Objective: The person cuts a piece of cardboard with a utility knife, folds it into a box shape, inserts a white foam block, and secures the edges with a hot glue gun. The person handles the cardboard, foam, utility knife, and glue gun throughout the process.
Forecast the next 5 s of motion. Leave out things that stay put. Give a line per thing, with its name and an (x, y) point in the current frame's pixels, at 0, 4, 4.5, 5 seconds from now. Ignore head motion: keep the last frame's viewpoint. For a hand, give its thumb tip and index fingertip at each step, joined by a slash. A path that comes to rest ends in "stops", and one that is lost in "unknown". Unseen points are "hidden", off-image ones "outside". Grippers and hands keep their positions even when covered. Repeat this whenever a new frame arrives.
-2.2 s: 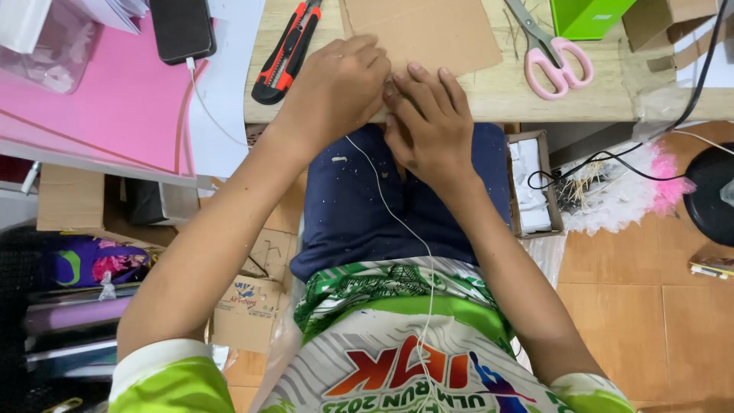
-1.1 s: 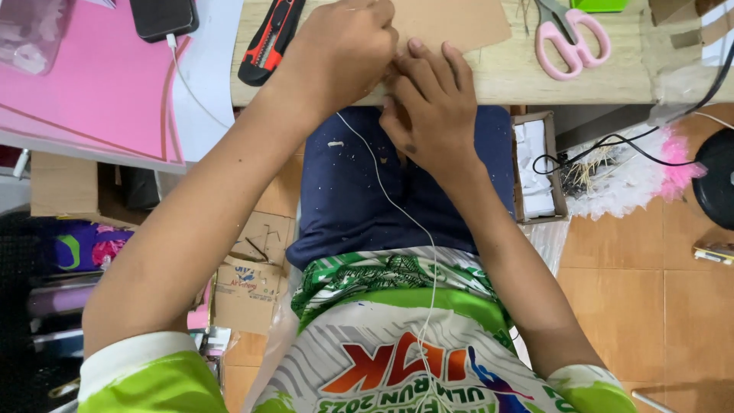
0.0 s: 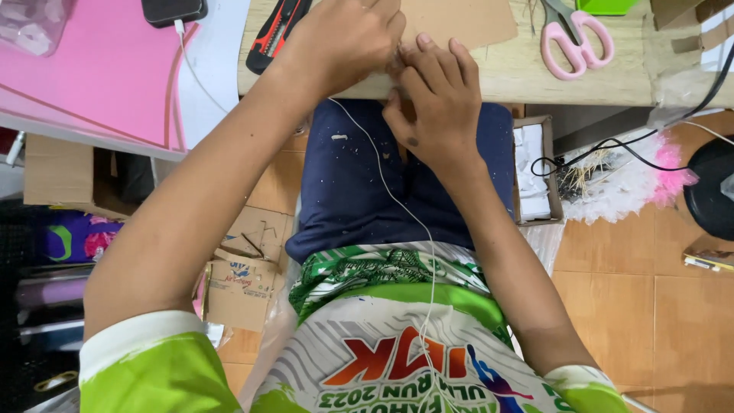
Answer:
scored cardboard piece: (442, 25) (429, 22) (426, 20) (416, 14)
left hand: (377, 24)/(376, 35) (329, 2)/(319, 7) unknown
right hand: (395, 89)/(400, 71) (395, 11)/(393, 3) (393, 8)/(395, 4) (411, 14)/outside

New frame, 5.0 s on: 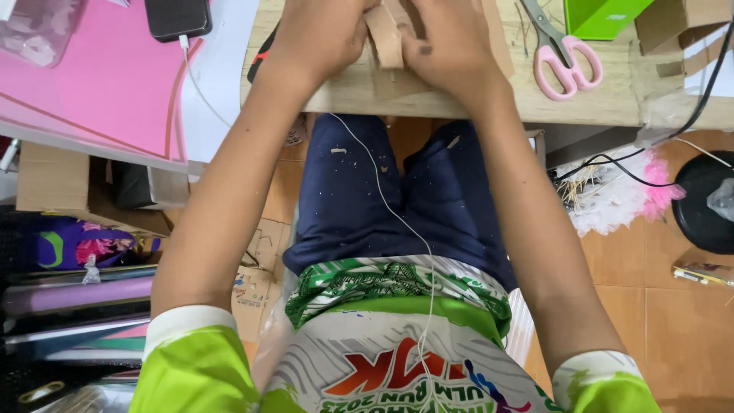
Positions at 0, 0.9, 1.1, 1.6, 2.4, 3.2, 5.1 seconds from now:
red and black utility knife: (263, 54) (254, 8) (238, 13) (245, 26) (310, 121) (324, 121) (330, 162)
scored cardboard piece: (419, 34) (404, 37) (399, 35) (393, 19) (394, 11) (395, 42) (398, 61)
flat cardboard sheet: (493, 34) (449, 28) (444, 28) (369, 5) stops
left hand: (346, 24)/(350, 25) (278, 35)/(259, 14) (267, 50)/(277, 9) (285, 24)/(296, 17) (338, 111)/(343, 95) (351, 109)/(351, 115) (342, 130)/(348, 133)
right hand: (414, 35)/(410, 15) (375, 83)/(376, 47) (382, 92)/(381, 56) (386, 78)/(381, 68) (407, 79)/(395, 65) (405, 86)/(405, 49) (382, 78)/(401, 53)

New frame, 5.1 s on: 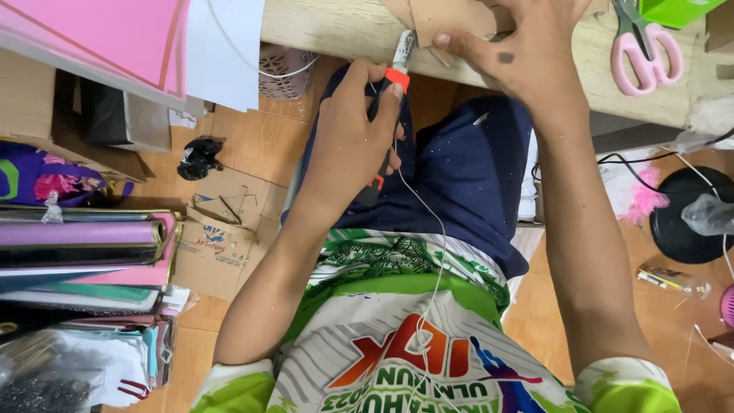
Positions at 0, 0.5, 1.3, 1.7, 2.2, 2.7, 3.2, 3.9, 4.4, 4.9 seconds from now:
red and black utility knife: (383, 120) (327, 47) outside stops
scored cardboard piece: (461, 14) outside outside outside outside outside (559, 9) (587, 5) outside outside
left hand: (394, 85)/(395, 90) (343, 44)/(348, 16) (427, 72)/outside (417, 72)/outside (495, 2)/outside (607, 27)/(600, 43) (599, 9)/(595, 69) (633, 36)/(609, 61) (594, 42)/(595, 50) (590, 25)/(594, 44)
right hand: (438, 32)/(466, 5) (453, 31)/outside (456, 34)/(447, 3) (448, 47)/(443, 34) (605, 23)/(598, 11) (587, 127)/(612, 76) (562, 134)/(616, 104) (634, 108)/(610, 111) (608, 81)/(604, 82) (588, 83)/(576, 92)

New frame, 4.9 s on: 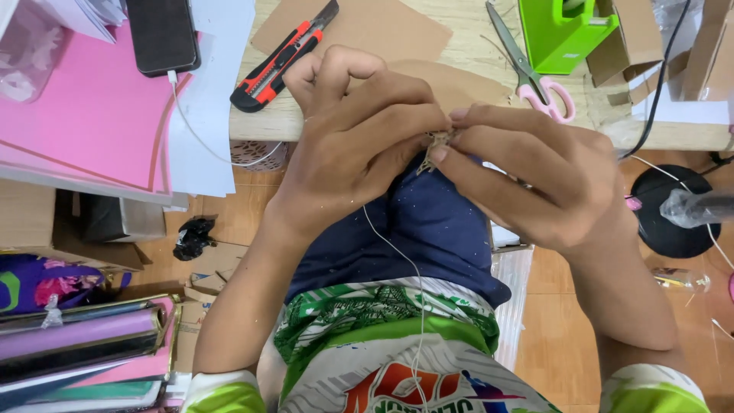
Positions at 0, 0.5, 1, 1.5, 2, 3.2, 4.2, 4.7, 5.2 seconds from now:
scored cardboard piece: (442, 87) (446, 59) (393, 35) (384, 77) (394, 83) (387, 82) (385, 76) (390, 78) (396, 76)
left hand: (429, 117)/(444, 124) (422, 86)/(437, 86) (424, 64)/(437, 75) (420, 138)/(425, 148) (437, 139)/(438, 150) (428, 133)/(439, 154) (421, 125)/(434, 139) (432, 130)/(434, 140) (426, 129)/(429, 148)
right hand: (453, 147)/(444, 155) (459, 108)/(460, 122) (440, 98)/(459, 88) (435, 144)/(437, 139) (440, 149)/(443, 149) (443, 136)/(443, 135) (440, 124)/(443, 131) (440, 131)/(448, 143) (448, 137)/(456, 139)

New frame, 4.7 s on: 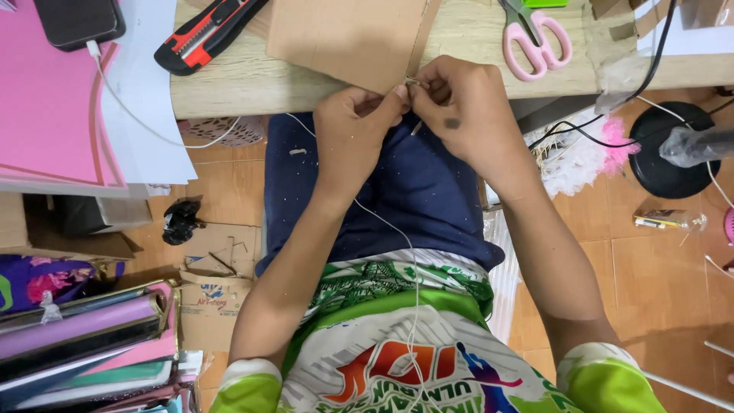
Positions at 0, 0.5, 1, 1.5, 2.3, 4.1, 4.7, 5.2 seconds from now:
thin torn cardboard strip: hidden hidden hidden hidden (403, 41) (415, 4) hidden hidden
left hand: (404, 89)/(408, 101) (398, 89)/(403, 110) (395, 92)/(395, 129) (390, 97)/(405, 118) (388, 96)/(402, 115) (381, 40)/(388, 10) (383, 45)/(389, 11) (347, 116)/(365, 54)
right hand: (415, 89)/(425, 103) (424, 95)/(433, 97) (419, 80)/(426, 83) (408, 72)/(415, 70) (402, 62)/(411, 55) (410, 27)/(446, 30) outside outside

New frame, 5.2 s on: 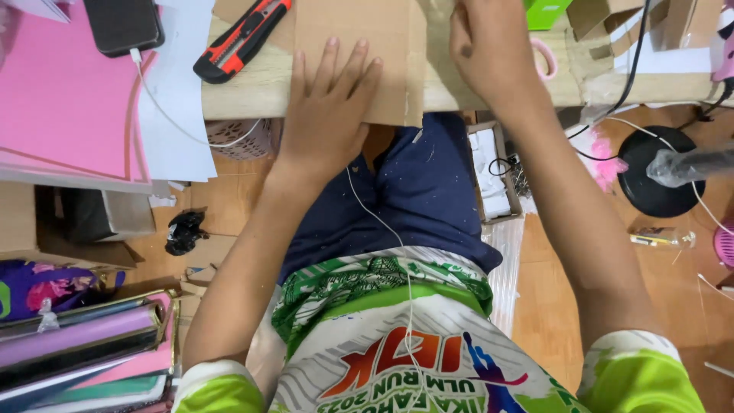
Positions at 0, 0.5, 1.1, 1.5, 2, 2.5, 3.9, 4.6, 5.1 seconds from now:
scored cardboard piece: (361, 46) (372, 61) (404, 105) (400, 132) (398, 207) (400, 217) (407, 200) (400, 206) (398, 203)
left hand: (359, 121)/(378, 65) (365, 131)/(393, 96) (388, 120)/(351, 38) (378, 139)/(378, 126) (361, 167)/(362, 166) (379, 168)/(391, 165) (380, 148)/(395, 145) (380, 153)/(389, 155) (379, 151)/(382, 154)
right hand: (476, 17)/(466, 14) outside (429, 68)/(436, 32) (414, 128)/(408, 117) (414, 143)/(407, 137) (416, 144)/(428, 148) (420, 138)/(415, 127) (405, 133)/(417, 132) (412, 137)/(414, 129)

